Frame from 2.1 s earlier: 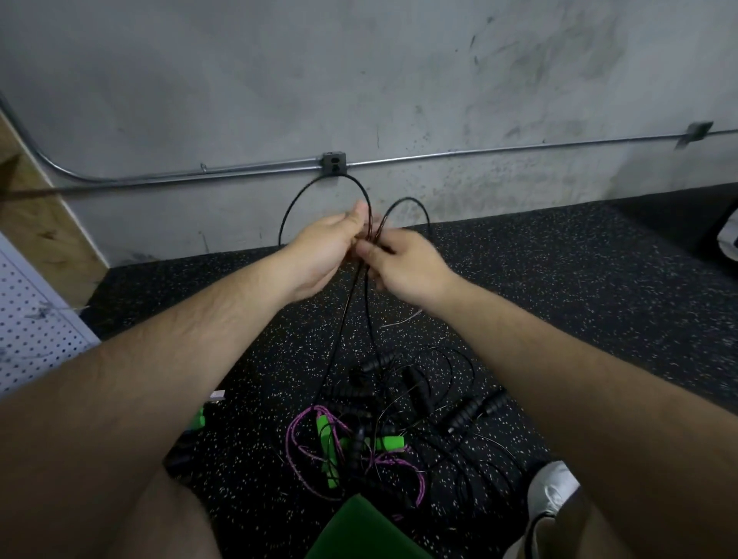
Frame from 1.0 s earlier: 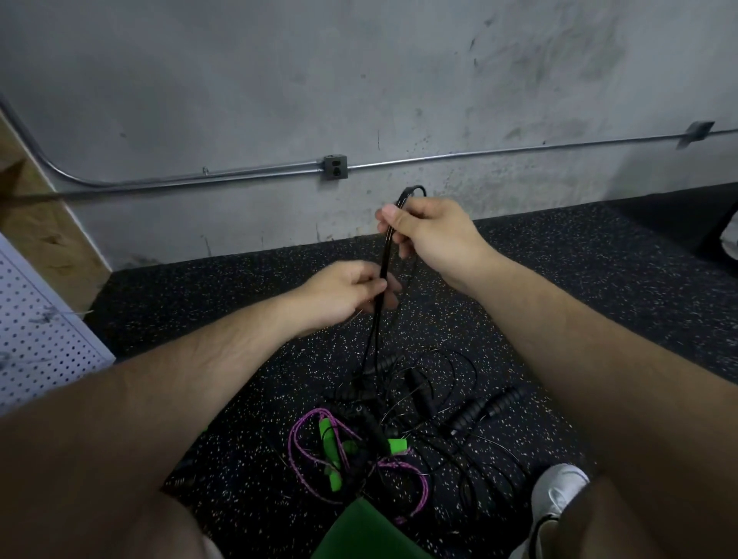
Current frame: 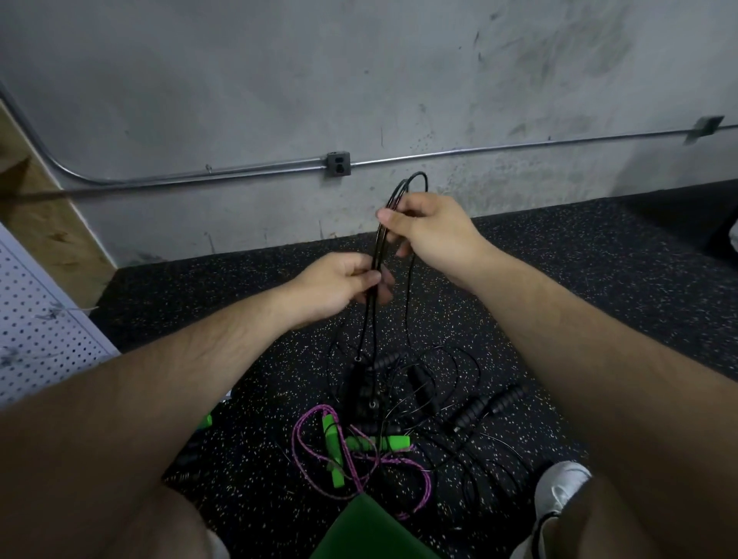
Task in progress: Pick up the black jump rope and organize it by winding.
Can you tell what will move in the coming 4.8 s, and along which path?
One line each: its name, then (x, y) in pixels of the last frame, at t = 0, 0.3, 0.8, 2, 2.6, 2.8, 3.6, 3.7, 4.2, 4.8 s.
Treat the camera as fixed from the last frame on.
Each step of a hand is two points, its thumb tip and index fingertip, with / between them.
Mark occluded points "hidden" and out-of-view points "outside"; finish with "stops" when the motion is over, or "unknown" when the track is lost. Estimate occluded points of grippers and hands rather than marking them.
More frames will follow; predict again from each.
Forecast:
black jump rope with foam handles: (371, 309) (381, 309) (364, 308) (360, 303) (372, 300) (374, 303) (387, 299) (386, 292) (374, 269) (383, 275)
left hand: (376, 268)/(390, 272) (375, 226)/(391, 231) (379, 271)/(390, 273) (357, 235)/(369, 238) (382, 238)/(399, 238) (385, 238)/(403, 220) (394, 273)/(395, 275) (392, 263)/(394, 265) (370, 217)/(370, 230) (411, 271)/(401, 253)
right hand: (387, 216)/(388, 229) (363, 292)/(367, 294) (374, 232)/(377, 245) (376, 251)/(378, 264) (370, 265)/(380, 270) (375, 253)/(382, 262) (388, 231)/(396, 250) (392, 224)/(397, 244) (397, 229)/(392, 241) (414, 202)/(401, 197)

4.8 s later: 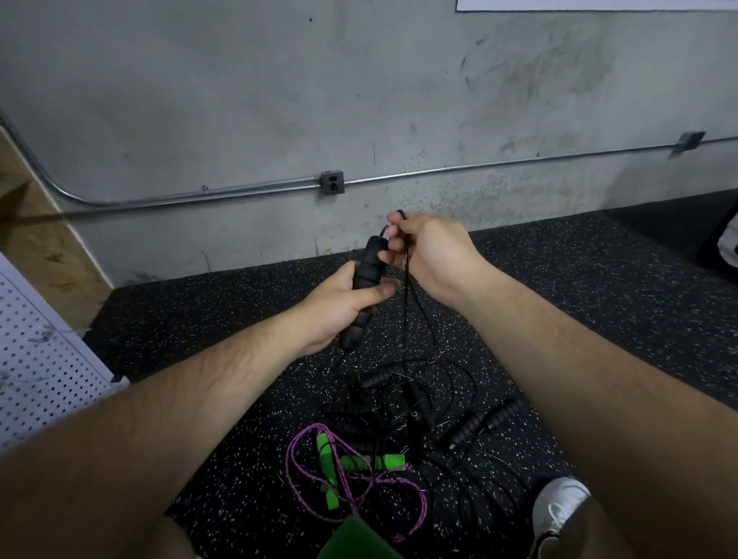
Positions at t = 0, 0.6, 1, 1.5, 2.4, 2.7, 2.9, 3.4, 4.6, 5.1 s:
black jump rope with foam handles: (369, 294) (369, 301) (368, 306) (365, 300) (362, 332) (351, 338) (356, 353) (343, 361) (360, 290) (341, 261)
left hand: (396, 290)/(387, 272) (386, 306)/(384, 302) (384, 310)/(380, 310) (388, 290)/(387, 296) (368, 338)/(371, 321) (360, 345)/(362, 324) (368, 376)/(367, 345) (335, 381)/(351, 295) (371, 310)/(364, 247) (345, 276)/(359, 228)
right hand: (397, 223)/(385, 219) (428, 221)/(424, 234) (434, 221)/(429, 234) (442, 204)/(441, 217) (411, 231)/(406, 259) (332, 314)/(357, 329) (331, 349)/(363, 322) (336, 386)/(330, 337) (365, 316)/(370, 262) (337, 307)/(352, 277)

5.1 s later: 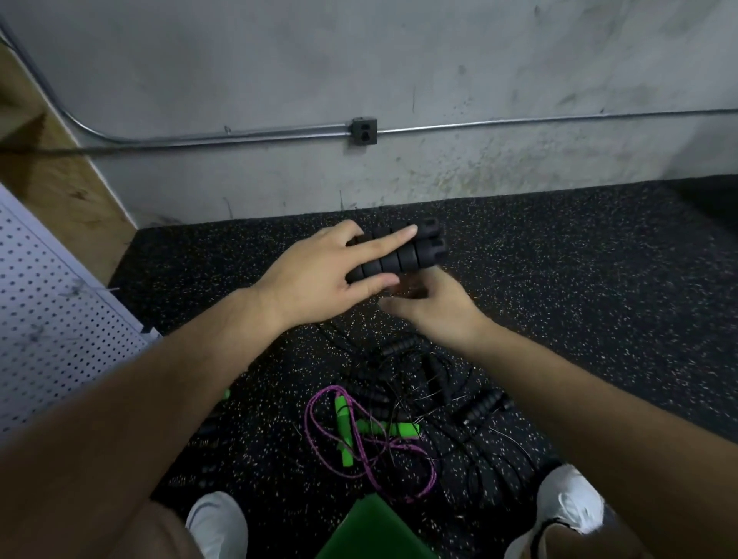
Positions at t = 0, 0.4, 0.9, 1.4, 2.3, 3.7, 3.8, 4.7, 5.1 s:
black jump rope with foam handles: (386, 254) (360, 245) (347, 309) (373, 303) (399, 328) (411, 333) (406, 316) (407, 353) (424, 325)
left hand: (392, 277)/(414, 223) (369, 266)/(387, 210) (346, 333)/(380, 291) (371, 332)/(400, 283) (393, 344)/(393, 278) (403, 351)/(406, 280) (401, 337)/(403, 267) (401, 370)/(403, 310) (405, 349)/(415, 280)
right hand: (376, 302)/(393, 265) (286, 325)/(290, 330) (406, 315)/(415, 335) (399, 301)/(421, 312) (427, 286)/(412, 284) (433, 316)/(427, 324) (424, 339)/(423, 354) (430, 315)/(430, 310) (433, 317)/(429, 320)

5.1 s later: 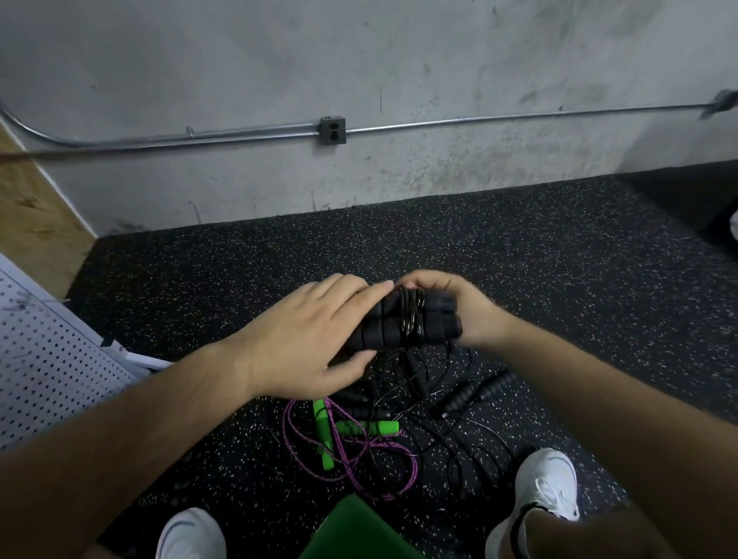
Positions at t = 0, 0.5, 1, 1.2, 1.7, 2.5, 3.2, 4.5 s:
black jump rope with foam handles: (392, 319) (363, 288) (358, 304) (376, 336) (384, 300) (377, 337) (385, 313) (381, 312)
left hand: (373, 345)/(380, 274) (350, 319)/(356, 255) (338, 326)/(359, 269) (356, 353)/(380, 296) (370, 328)/(372, 268) (352, 350)/(374, 300) (367, 335)/(378, 284) (346, 328)/(358, 272)
right hand: (402, 311)/(397, 314) (353, 342)/(352, 365) (394, 300)/(403, 316) (404, 281)/(398, 288) (381, 328)/(375, 357) (404, 270)/(402, 280) (368, 345)/(366, 372) (344, 368)/(347, 398)

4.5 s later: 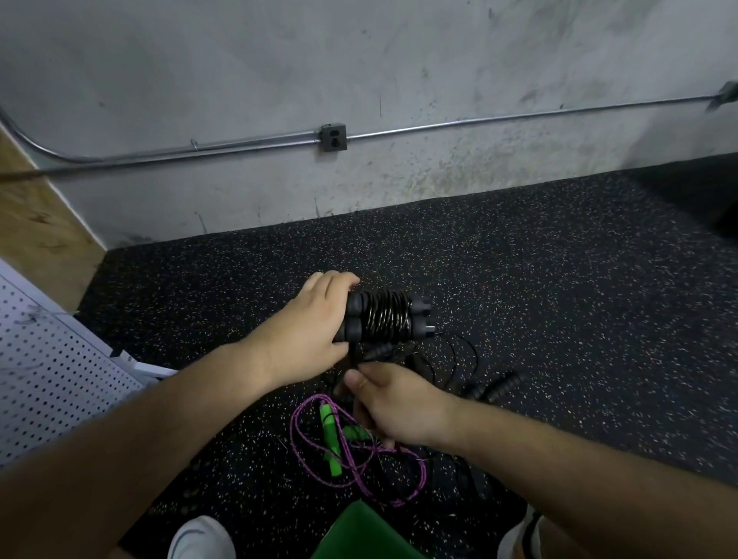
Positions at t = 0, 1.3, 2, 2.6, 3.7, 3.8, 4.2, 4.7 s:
black jump rope with foam handles: (381, 316) (349, 240) (356, 257) (348, 262) (349, 254) (349, 253) (351, 263) (356, 260)
left hand: (346, 333)/(357, 277) (356, 280)/(348, 259) (358, 287)/(350, 229) (347, 267)/(352, 231) (329, 282)/(341, 221) (333, 285)/(340, 222) (340, 293)/(343, 229) (351, 307)/(351, 227)
right hand: (345, 373)/(349, 403) (353, 318)/(347, 298) (363, 276)/(351, 255) (340, 299)/(338, 247) (370, 301)/(367, 309) (366, 304)/(365, 308) (367, 294)/(368, 298) (369, 310)/(373, 319)

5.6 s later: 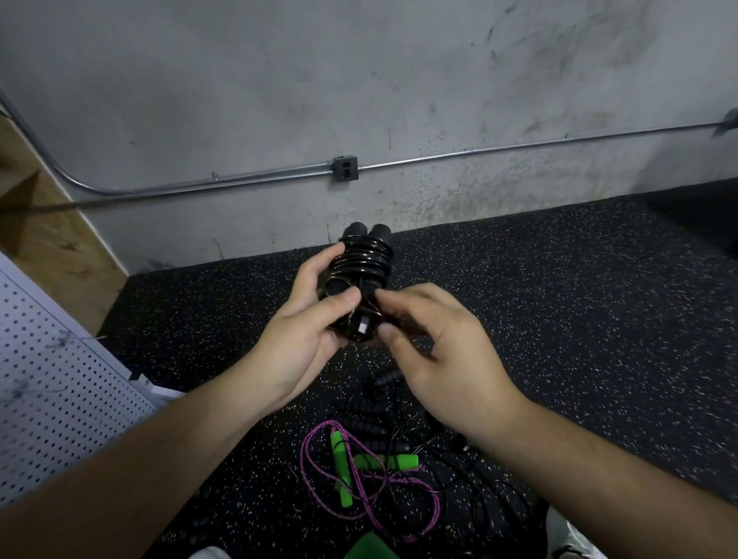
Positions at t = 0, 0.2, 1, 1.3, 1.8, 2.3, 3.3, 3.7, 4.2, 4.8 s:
black jump rope with foam handles: (361, 279) (366, 285) (375, 296) (392, 326) (378, 345) (357, 325) (207, 367) (162, 473) (162, 496) (184, 469)
left hand: (358, 300)/(351, 246) (363, 310)/(358, 254) (364, 313)/(365, 268) (373, 315)/(383, 293) (351, 293)/(350, 291) (342, 289)/(330, 256) (182, 395)/(175, 354) (146, 496)/(140, 459) (153, 509)/(135, 482) (319, 430)/(322, 405)
right hand: (384, 328)/(374, 300) (382, 327)/(377, 323) (373, 342)/(373, 311) (392, 360)/(380, 288) (370, 373)/(360, 306) (346, 352)/(347, 287) (232, 390)/(232, 343) (192, 485)/(195, 449) (183, 516)/(183, 485) (322, 443)/(321, 419)

